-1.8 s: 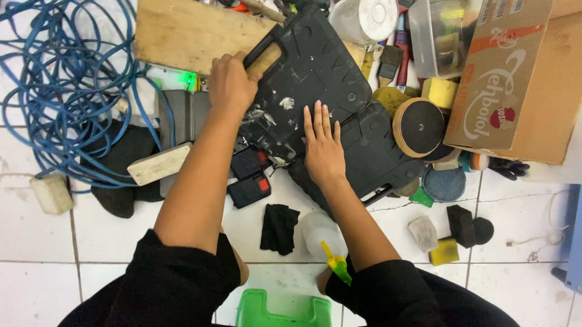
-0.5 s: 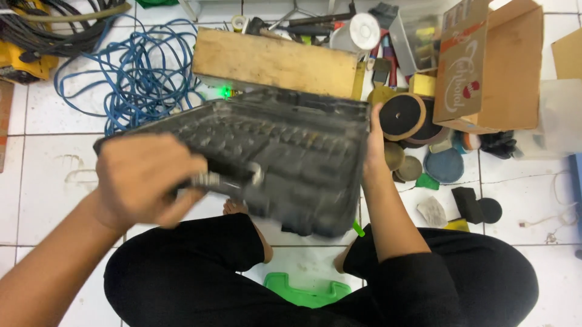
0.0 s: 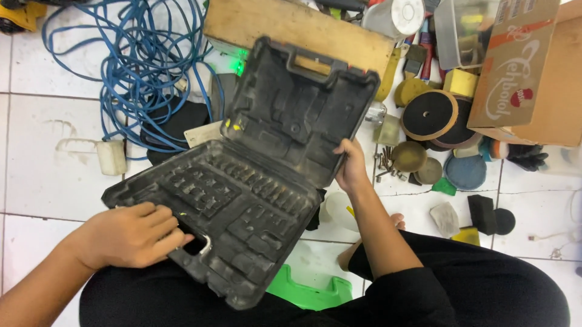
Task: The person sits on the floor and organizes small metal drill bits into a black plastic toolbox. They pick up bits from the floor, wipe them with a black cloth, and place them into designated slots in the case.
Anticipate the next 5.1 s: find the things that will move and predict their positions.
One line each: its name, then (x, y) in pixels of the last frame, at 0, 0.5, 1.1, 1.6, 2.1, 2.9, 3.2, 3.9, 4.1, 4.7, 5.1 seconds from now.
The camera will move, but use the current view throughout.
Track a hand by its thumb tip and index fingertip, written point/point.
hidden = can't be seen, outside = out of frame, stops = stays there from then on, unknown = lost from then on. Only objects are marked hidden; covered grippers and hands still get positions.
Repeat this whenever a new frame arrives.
black plastic toolbox: (259, 163) (292, 106) (287, 115) (301, 111) (295, 112) (300, 113) (305, 114) stops
left hand: (192, 240)/(167, 240) (192, 155)/(199, 155) (208, 167)/(208, 172) (270, 196)/(270, 199) (280, 200)/(278, 200) (332, 184)/(325, 187) (364, 171)/(362, 164) (335, 180)/(336, 179) (331, 180)/(332, 177) (314, 189)/(312, 196) (309, 208)/(294, 216)
right hand: (337, 152)/(337, 138) (357, 127)/(355, 114) (349, 140)/(348, 142) (365, 113)/(369, 98) (396, 175)/(392, 166) (377, 182)/(378, 183) (359, 172)/(360, 168) (353, 170)/(353, 167) (355, 179)/(355, 173) (355, 157)/(347, 163) (352, 152)/(347, 160)

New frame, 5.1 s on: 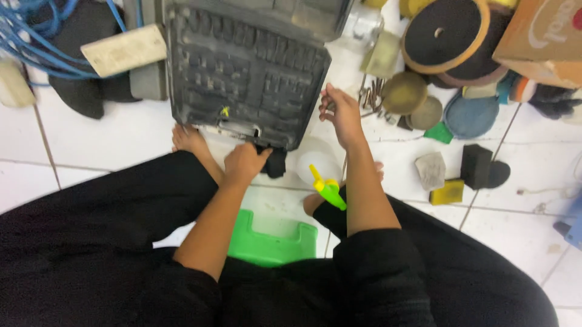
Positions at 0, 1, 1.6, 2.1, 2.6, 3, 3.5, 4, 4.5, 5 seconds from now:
black cloth: (274, 162) (263, 129) (337, 103) (327, 106) (339, 107) (325, 115) (337, 116) (329, 125) (335, 121) (330, 114)
left hand: (272, 153)/(256, 160) (260, 132)/(238, 123) (338, 100)/(326, 94) (334, 99)/(325, 76) (330, 118)/(344, 105) (314, 130)/(320, 121) (327, 132)/(340, 115) (320, 132)/(326, 127) (324, 133)/(336, 119) (326, 139)/(347, 115)
right hand: (327, 84)/(320, 95) (262, 134)/(282, 122) (344, 121)/(347, 114) (368, 129)/(369, 119) (373, 120)/(371, 121) (356, 122)/(363, 114) (356, 132)/(364, 120) (347, 150)/(348, 138) (358, 141)/(360, 127) (345, 112)/(343, 105)

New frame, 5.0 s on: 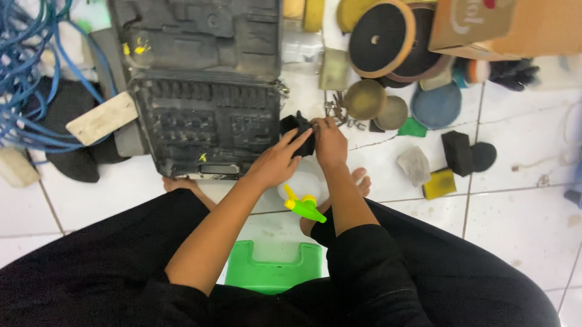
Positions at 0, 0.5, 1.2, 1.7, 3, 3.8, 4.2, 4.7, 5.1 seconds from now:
black plastic toolbox: (206, 78) (204, 79) (219, 74) (213, 76) (216, 75) (219, 77) (221, 77) (233, 78) (232, 76)
small silver socket: (315, 125) (289, 109) (241, 131) (199, 147) (223, 141) (203, 140) (210, 141) hidden hidden
left hand: (297, 159)/(311, 132) (260, 167)/(271, 161) (240, 186)/(248, 177) (213, 167)/(213, 168) (166, 160)/(137, 143) (170, 158)/(143, 143) (165, 156)/(148, 145) (168, 152)/(162, 145) (177, 150)/(166, 143)
right hand: (315, 129)/(313, 123) (282, 114)/(292, 105) (242, 137)/(254, 126) (200, 151)/(208, 141) (220, 144)/(228, 135) (202, 146)/(207, 136) (211, 146)/(216, 138) (186, 151)/(192, 149) (164, 144)/(172, 143)

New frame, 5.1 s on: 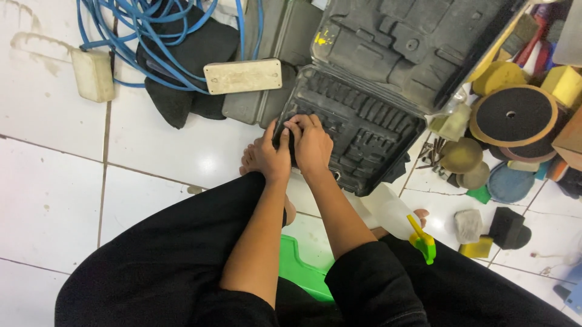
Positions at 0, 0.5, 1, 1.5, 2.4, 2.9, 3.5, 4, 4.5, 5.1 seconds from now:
black plastic toolbox: (368, 86) (368, 87) (362, 83) (341, 80) (372, 88) stops
handful of silver sockets: hidden hidden hidden (453, 174) (438, 175) (441, 173) (444, 175) (468, 178) hidden hidden
small silver socket: hidden hidden hidden hidden hidden (428, 154) (430, 163) (432, 171) hidden hidden
left hand: (285, 132)/(275, 120) (286, 125)/(277, 121) (292, 122)/(279, 117) (295, 121)/(282, 108) (425, 167)/(431, 158) (428, 161)/(431, 153) (431, 141)/(415, 146) (436, 167)/(437, 175) (357, 150)/(352, 167) (290, 132)/(272, 130)
right hand: (286, 124)/(292, 125) (315, 129)/(310, 126) (414, 159)/(401, 150) (440, 183)/(461, 179) (430, 171)/(438, 171) (436, 171)/(439, 172) (450, 172)/(444, 169) (477, 164)/(467, 172) (443, 158)/(428, 156) (327, 148)/(322, 140)

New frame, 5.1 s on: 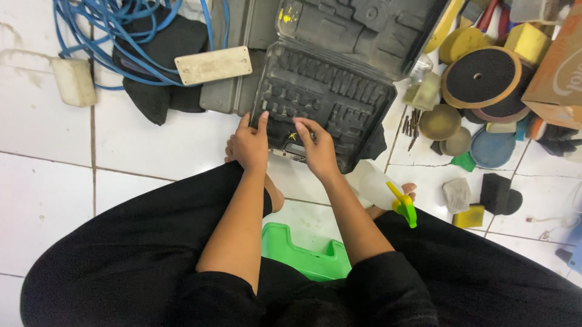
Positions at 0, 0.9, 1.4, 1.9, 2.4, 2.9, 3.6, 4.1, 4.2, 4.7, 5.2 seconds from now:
handful of silver sockets: hidden hidden hidden hidden (297, 109) (298, 113) (309, 121) (308, 121) (308, 121) (309, 120) hidden
small silver socket: hidden hidden hidden hidden hidden (284, 131) (272, 123) (271, 119) (271, 119) (271, 114) hidden
left hand: (264, 114)/(248, 116) (273, 106)/(252, 112) (278, 108)/(256, 112) (275, 105)/(253, 112) (277, 119)/(246, 112) (300, 117)/(295, 113) (286, 112)/(280, 116) (287, 112)/(277, 116) (285, 111)/(277, 115) (289, 107)/(278, 117) (289, 105)/(282, 106)
right hand: (297, 122)/(295, 117) (280, 115)/(285, 90) (280, 116)/(280, 105) (289, 116)/(298, 90) (296, 104)/(296, 102) (308, 104)/(303, 103) (304, 117)/(297, 113) stops

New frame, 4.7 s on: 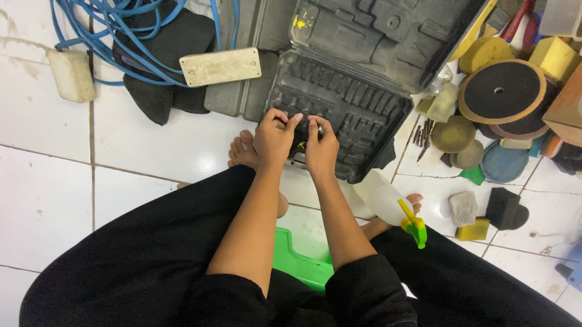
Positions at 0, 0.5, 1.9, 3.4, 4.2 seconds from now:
left hand: (299, 115)/(287, 125) (299, 113)/(292, 113) (297, 119)/(285, 117) (295, 119)/(295, 120) (290, 111)/(292, 119)
right hand: (315, 123)/(309, 119) (314, 126)/(308, 119) (313, 127)/(306, 122) (315, 126)/(308, 122) (321, 138)/(328, 130)

